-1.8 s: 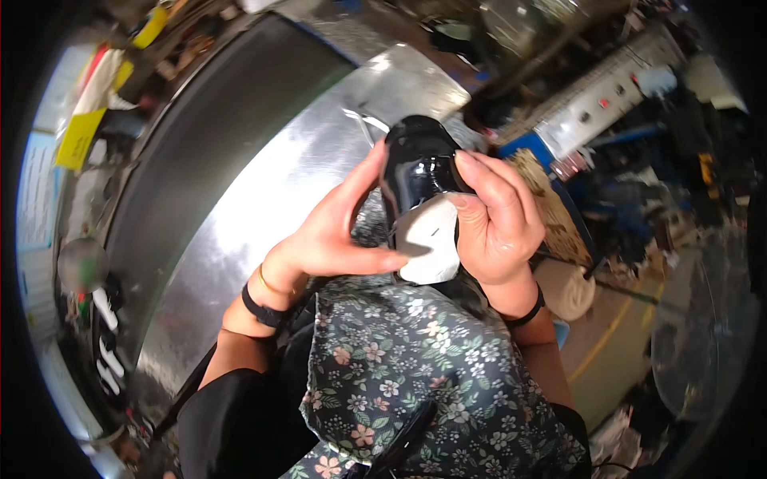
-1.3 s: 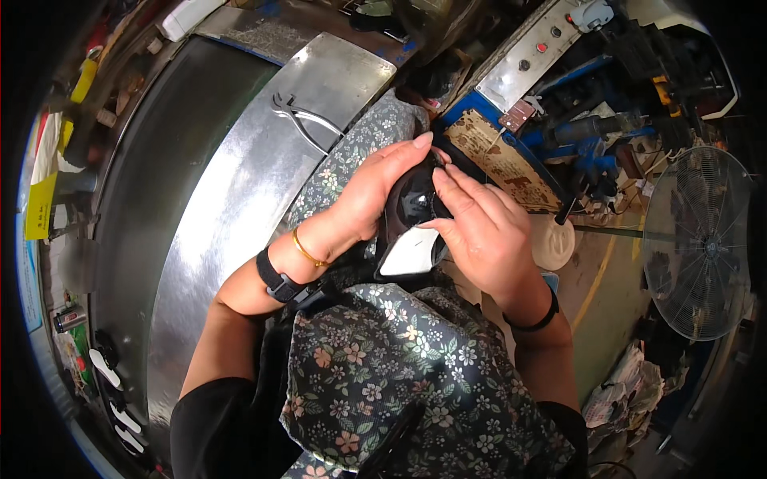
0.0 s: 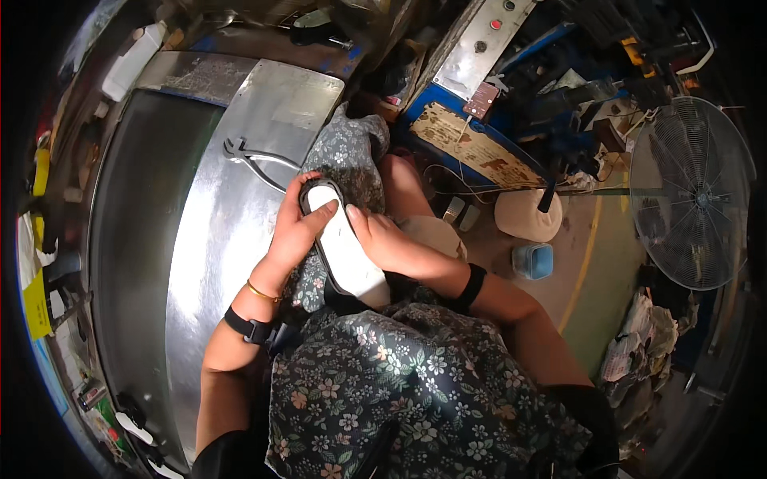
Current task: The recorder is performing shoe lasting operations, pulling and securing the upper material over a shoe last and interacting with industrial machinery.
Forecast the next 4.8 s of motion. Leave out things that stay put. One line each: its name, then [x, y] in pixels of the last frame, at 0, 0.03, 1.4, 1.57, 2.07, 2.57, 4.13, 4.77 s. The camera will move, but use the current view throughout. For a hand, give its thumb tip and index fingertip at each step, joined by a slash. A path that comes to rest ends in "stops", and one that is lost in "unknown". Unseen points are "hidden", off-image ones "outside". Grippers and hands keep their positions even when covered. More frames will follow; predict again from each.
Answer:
black shoe on a last with white insole: [345, 245] [344, 247] [318, 235] [286, 234] [301, 208] [286, 203] [319, 207] [376, 204]
dirty gray-green cloth: hidden hidden hidden hidden [597, 138] [554, 102] [572, 120] [587, 164]
left hand: [334, 205]/[325, 178] [334, 206]/[323, 179] [268, 172]/[302, 165] [261, 157]/[293, 161] [281, 136]/[313, 139] [264, 119]/[297, 124] [307, 146]/[332, 159] [400, 138]/[416, 163]
right hand: [351, 211]/[349, 222] [348, 214]/[350, 222] [340, 219]/[345, 185] [441, 221]/[423, 218] [586, 166]/[587, 165] [549, 122]/[550, 124] [558, 150]/[563, 148] [617, 196]/[617, 186]

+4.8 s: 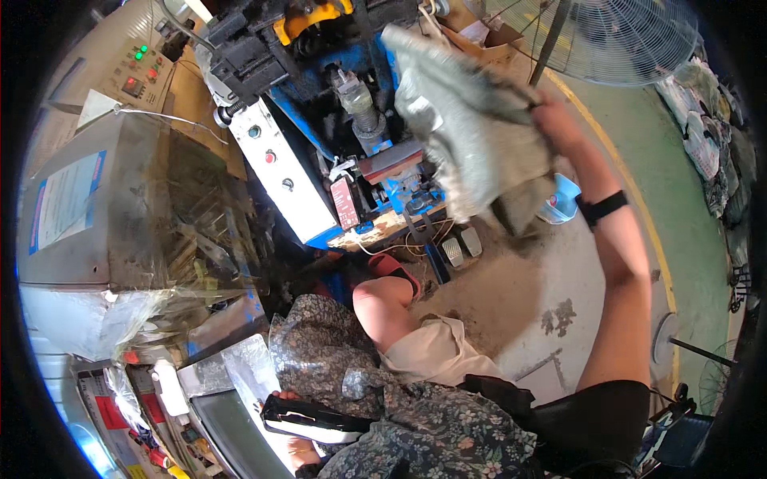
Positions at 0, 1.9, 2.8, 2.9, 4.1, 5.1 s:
black shoe on a last with white insole: [314, 420] [332, 431] [318, 444] [312, 458] [314, 459] [338, 428]
metal lasting pliers: [272, 400] [272, 400] [272, 400] [272, 400] [259, 388] [323, 422]
left hand: [294, 370]/[321, 366] [295, 398]/[298, 386] [269, 428]/[274, 416] [271, 447]/[278, 437] [270, 436]/[282, 431] [293, 397]/[303, 397]
right hand: [533, 115]/[524, 101] [289, 421]/[287, 411] [335, 445]/[301, 419] [338, 457]/[298, 438] [272, 388]/[272, 383] [346, 440]/[354, 437]

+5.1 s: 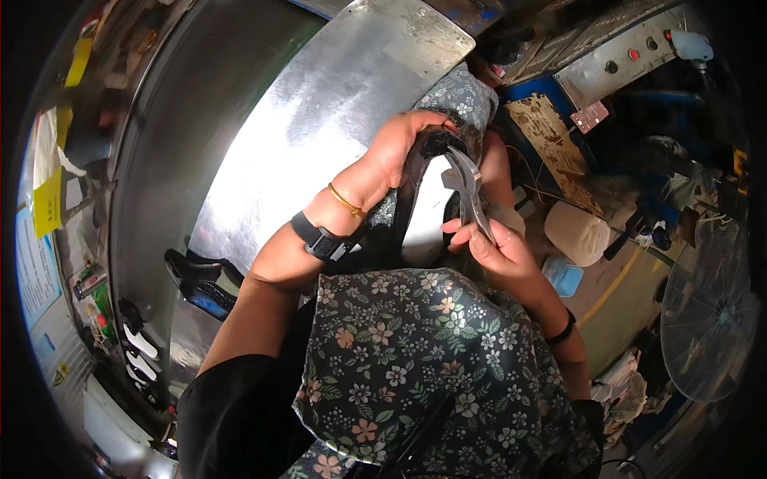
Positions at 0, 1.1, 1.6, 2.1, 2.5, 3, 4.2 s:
black shoe on a last with white insole: [429, 201] [423, 191] [410, 208] [444, 145] [725, 201] [716, 174] [731, 158]
metal lasting pliers: [465, 188] [461, 185] [404, 60] [369, 59] stops
left hand: [441, 118]/[455, 134] [445, 121]/[443, 112] [391, 166]/[419, 129] [375, 85]/[395, 88] [419, 189]/[425, 184] [422, 181]/[426, 178] [413, 172]/[419, 170]
right hand: [468, 236]/[456, 238] [465, 222]/[466, 229] [415, 77]/[426, 66] [458, 205]/[479, 141] [705, 207]/[727, 209] [692, 174]/[712, 174] [715, 155]/[729, 154]

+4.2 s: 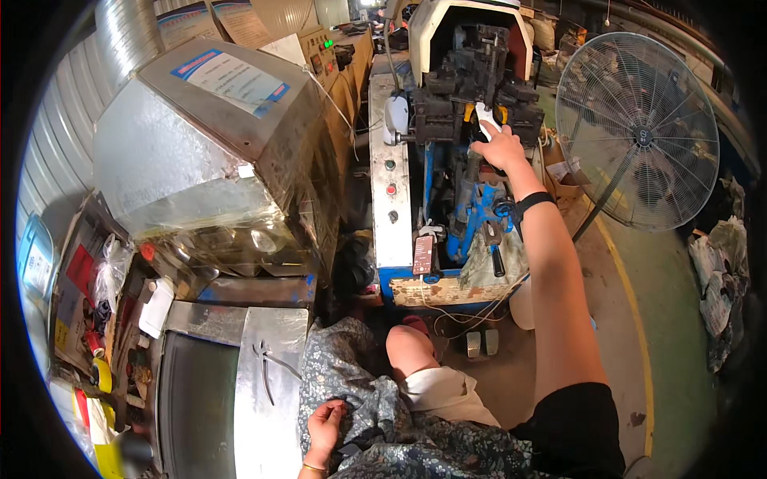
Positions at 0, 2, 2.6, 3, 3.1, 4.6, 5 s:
black shoe on a last with white insole: [485, 122] [491, 121] [486, 126] [494, 154] [463, 179] [279, 320] [246, 305]
black shoe on a last with white insole: hidden [257, 451] [257, 451] [246, 454] [245, 459] [263, 472] [267, 426]
left hand: [339, 408]/[343, 405] [277, 454]/[275, 437] [282, 455]/[275, 437] [289, 439]/[280, 424] [294, 428]/[287, 416] [281, 478]/outside [305, 459]/[276, 440]
right hand: [477, 148]/[485, 121] [481, 127]/[495, 106] [478, 148]/[496, 124] [490, 189]/[503, 155] [466, 224]/[484, 188] [312, 295]/[303, 282] [257, 394]/[240, 373]

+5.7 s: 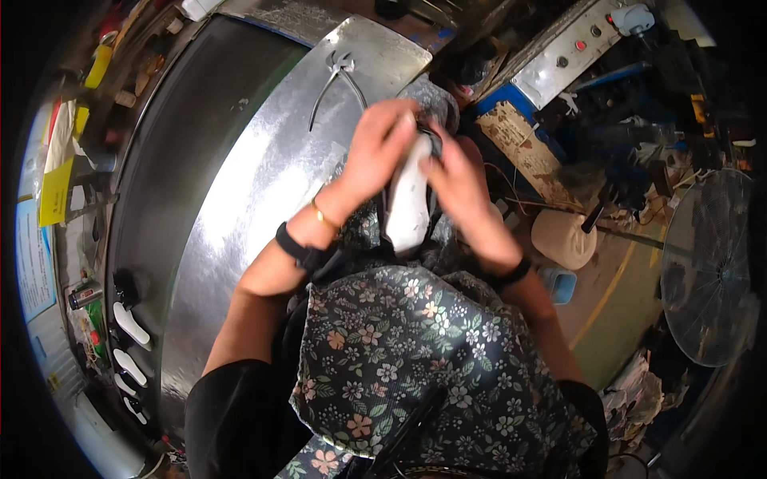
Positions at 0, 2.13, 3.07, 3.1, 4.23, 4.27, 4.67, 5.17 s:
black shoe on a last with white insole: [410, 192] [364, 203] [365, 203] [368, 201] [382, 204] [383, 202] [374, 197] [338, 210]
metal lasting pliers: [339, 79] [339, 79] [416, 38] [442, 41] [411, 177] [412, 176] [407, 85] [336, 76]
left hand: [414, 125]/[414, 109] [363, 109]/[390, 120] [349, 120]/[370, 133] [352, 119]/[372, 131] [389, 125]/[395, 126] [389, 127]/[393, 127] [381, 154]/[380, 125] [296, 132]/[329, 140]
right hand: [419, 156]/[419, 130] [364, 95]/[381, 94] [415, 61]/[401, 79] [442, 69]/[422, 94] [419, 214]/[431, 222] [417, 213]/[429, 222] [405, 112]/[415, 117] [376, 203]/[380, 171]

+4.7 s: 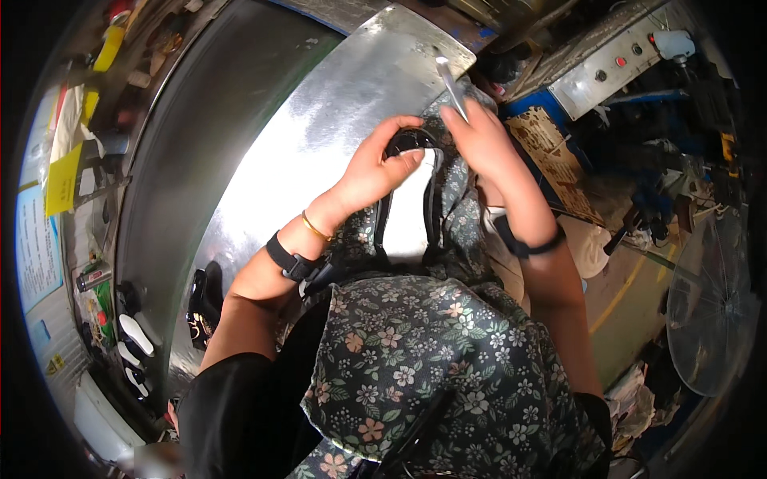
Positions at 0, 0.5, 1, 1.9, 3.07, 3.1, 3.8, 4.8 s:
black shoe on a last with white insole: [409, 199] [357, 232] [669, 168] [717, 183] [727, 159] [728, 160] [741, 170] [737, 185]
black shoe with gold decoration: [205, 304] [205, 304] [205, 304] [205, 304] hidden hidden hidden [233, 286]
metal lasting pliers: [451, 86] [375, 66] stops
left hand: [419, 156]/[420, 125] [334, 127]/[369, 139] [436, 175]/[444, 162] [416, 189]/[419, 184] [404, 179]/[410, 178] [404, 179]/[410, 178] [348, 177]/[355, 172] [217, 270]/[205, 247]
right hand: [446, 114]/[454, 118] [411, 207]/[417, 174] [620, 204]/[645, 176] [696, 175]/[710, 169] [703, 149]/[719, 147] [704, 149]/[719, 147] [714, 150]/[728, 154] [443, 154]/[441, 145]

